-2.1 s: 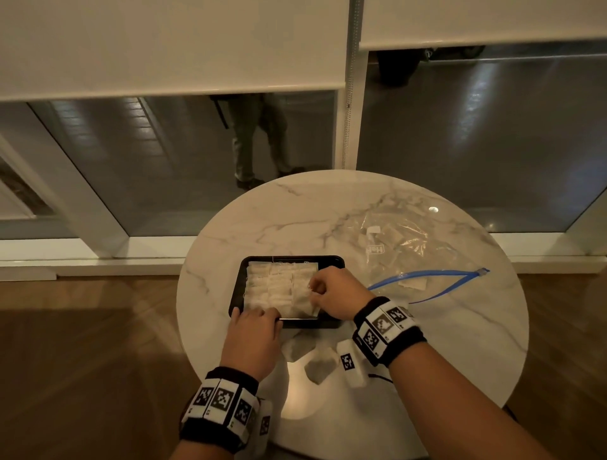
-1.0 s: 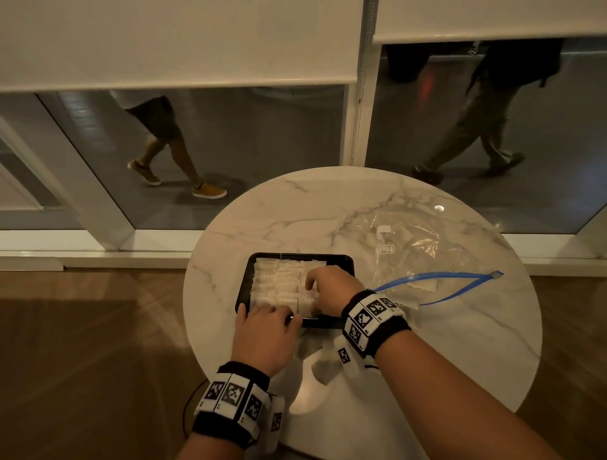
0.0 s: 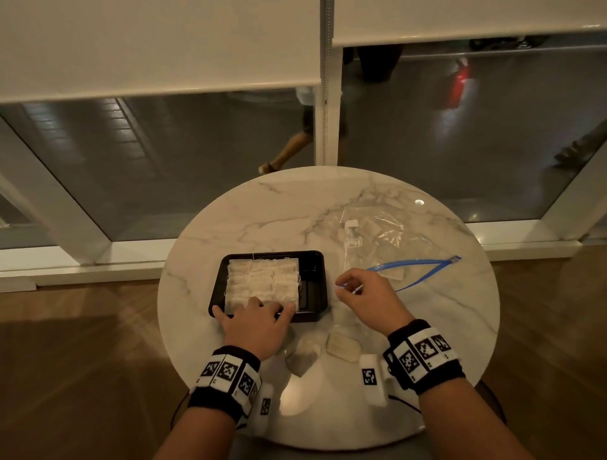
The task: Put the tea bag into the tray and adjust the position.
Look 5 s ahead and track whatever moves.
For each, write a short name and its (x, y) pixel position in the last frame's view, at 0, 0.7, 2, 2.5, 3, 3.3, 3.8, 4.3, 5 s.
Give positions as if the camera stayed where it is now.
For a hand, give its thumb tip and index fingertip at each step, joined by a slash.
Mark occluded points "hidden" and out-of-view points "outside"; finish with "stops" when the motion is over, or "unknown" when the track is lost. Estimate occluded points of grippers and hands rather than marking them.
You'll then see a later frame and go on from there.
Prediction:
white tea bag: hidden hidden (362, 309) (356, 298) (317, 287) (318, 298) (334, 263) (308, 276) (311, 260)
white tea bag: hidden (355, 308) (308, 301) (305, 309) (313, 316) (312, 321) (299, 318) (288, 316) (288, 315)
left hand: (288, 309)/(282, 312) (368, 332)/(355, 330) (302, 295)/(297, 288) (293, 299)/(302, 293) (307, 289)/(315, 295) (315, 294)/(321, 303) (288, 297)/(291, 293) (279, 308)/(282, 298) (282, 306)/(283, 298)
right hand: (337, 289)/(336, 286) (368, 315)/(362, 293) (365, 310)/(365, 304) (361, 289)/(362, 296) (325, 281)/(324, 279) (322, 292)/(320, 298) (346, 252)/(342, 254) (313, 269)/(309, 272) (316, 251)/(312, 252)

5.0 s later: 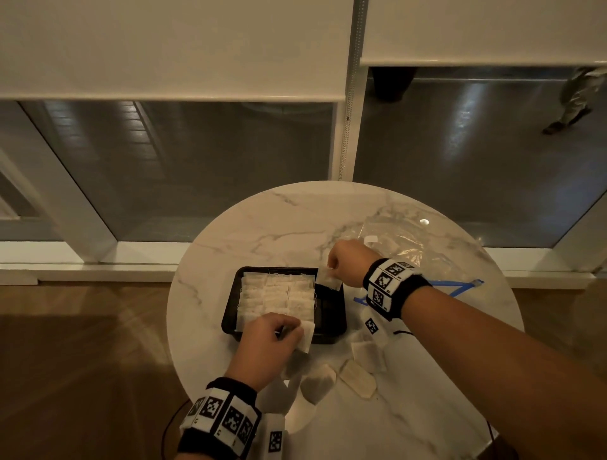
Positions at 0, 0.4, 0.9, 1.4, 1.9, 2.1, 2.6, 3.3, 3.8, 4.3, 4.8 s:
white tea bag: (304, 336) (304, 337) (305, 337) (305, 337) (305, 321) (305, 307) (318, 292) stops
left hand: (299, 326)/(300, 317) (298, 326)/(299, 317) (299, 326)/(299, 318) (300, 327)/(300, 319) (292, 313)/(300, 304) (298, 304)/(292, 286) (304, 298)/(302, 291) (332, 322)/(322, 325) (333, 324)/(319, 335) (333, 325)/(319, 333) (328, 335)/(324, 330)
right hand: (335, 269)/(330, 270) (331, 274)/(329, 273) (325, 277)/(325, 276) (322, 275)/(321, 273) (304, 276)/(304, 279) (310, 293)/(307, 293) (325, 285)/(323, 287) (333, 287)/(328, 286) (330, 282)/(323, 282) (330, 278)/(320, 280) (326, 282)/(317, 283)

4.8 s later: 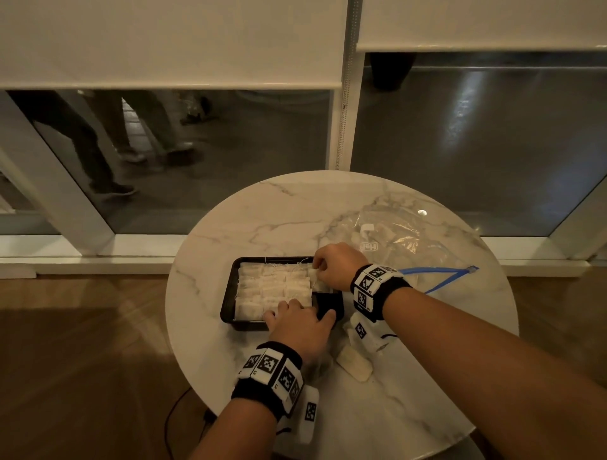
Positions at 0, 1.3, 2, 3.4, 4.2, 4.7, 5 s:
white tea bag: hidden (363, 334) (358, 332) (348, 280) (322, 282) stops
left hand: (325, 321)/(321, 317) (347, 314)/(341, 316) (350, 372)/(344, 367) (317, 314)/(320, 308) (331, 309)/(319, 308) stops
right hand: (323, 270)/(314, 271) (366, 322)/(369, 318) (354, 345)/(355, 313) (354, 283)/(352, 281) (334, 277)/(324, 274) (331, 273)/(321, 273) (333, 271)/(320, 270)

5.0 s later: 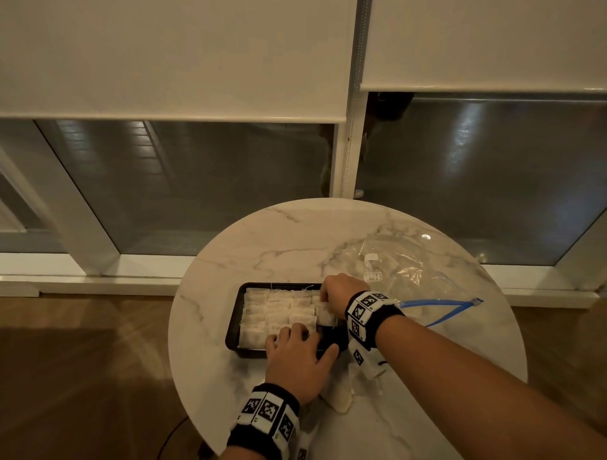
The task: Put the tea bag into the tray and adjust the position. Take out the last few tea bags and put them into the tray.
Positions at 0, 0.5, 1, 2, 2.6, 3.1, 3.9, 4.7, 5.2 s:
white tea bag: (362, 376) (362, 376) (362, 376) (360, 382) (350, 348) (337, 314) (324, 314) stops
left hand: (334, 344)/(320, 341) (334, 344)/(320, 341) (330, 340)/(320, 333) (349, 357)/(342, 357) (350, 334)/(350, 346) (323, 335)/(324, 334) (327, 336)/(327, 339) stops
right hand: (337, 300)/(324, 299) (338, 301)/(324, 296) (340, 301)/(340, 298) (362, 375)/(363, 367) (351, 337)/(353, 338) (347, 310)/(348, 314) (332, 309)/(326, 309) (329, 315)/(319, 313) (332, 317)/(321, 313)

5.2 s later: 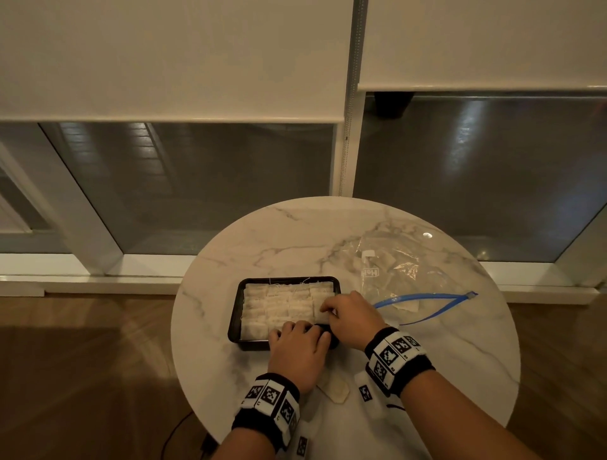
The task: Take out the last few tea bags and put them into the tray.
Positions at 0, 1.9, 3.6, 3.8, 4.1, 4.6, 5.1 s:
clear zip bag with blue seal: hidden (413, 290) (410, 267) (411, 267) (412, 268) (407, 275) (401, 276)
bunch of white tea bags: hidden (403, 299) hidden hidden (391, 279) (401, 276) (396, 307)
left hand: (325, 331)/(323, 336) (368, 323)/(396, 281) (396, 227)/(378, 242) unknown
right hand: (330, 311)/(319, 308) (419, 288)/(415, 293) unknown

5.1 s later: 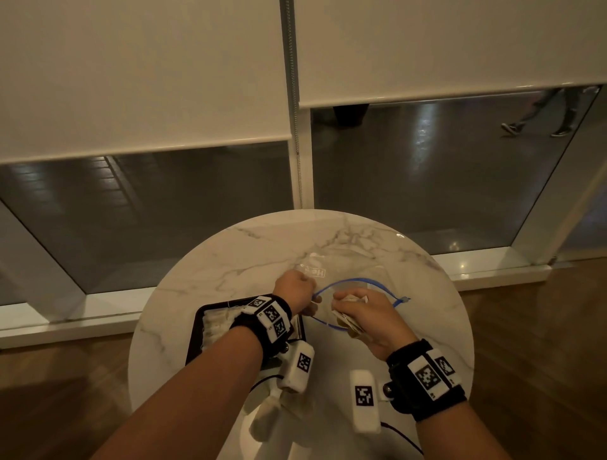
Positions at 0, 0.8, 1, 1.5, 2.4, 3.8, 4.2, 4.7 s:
clear zip bag with blue seal: (349, 283) (362, 304) (360, 304) (366, 313) (383, 316) stops
bunch of white tea bags: (348, 314) (392, 284) (388, 281) (388, 324) (306, 332) (276, 350) (255, 352) (259, 360)
left hand: (312, 283)/(317, 292) (347, 303)/(336, 272) (355, 320)/(347, 285) (355, 348)/(347, 325) (303, 316)/(308, 308) (274, 334)/(282, 330) (254, 333)/(258, 327) (260, 338)/(260, 327)
right hand: (333, 302)/(333, 296) (380, 266)/(379, 258) (382, 266)/(379, 262) (380, 308)/(377, 303) (307, 322)/(293, 305) (296, 332)/(281, 305) (310, 321)/(307, 295) (281, 332)/(286, 292)

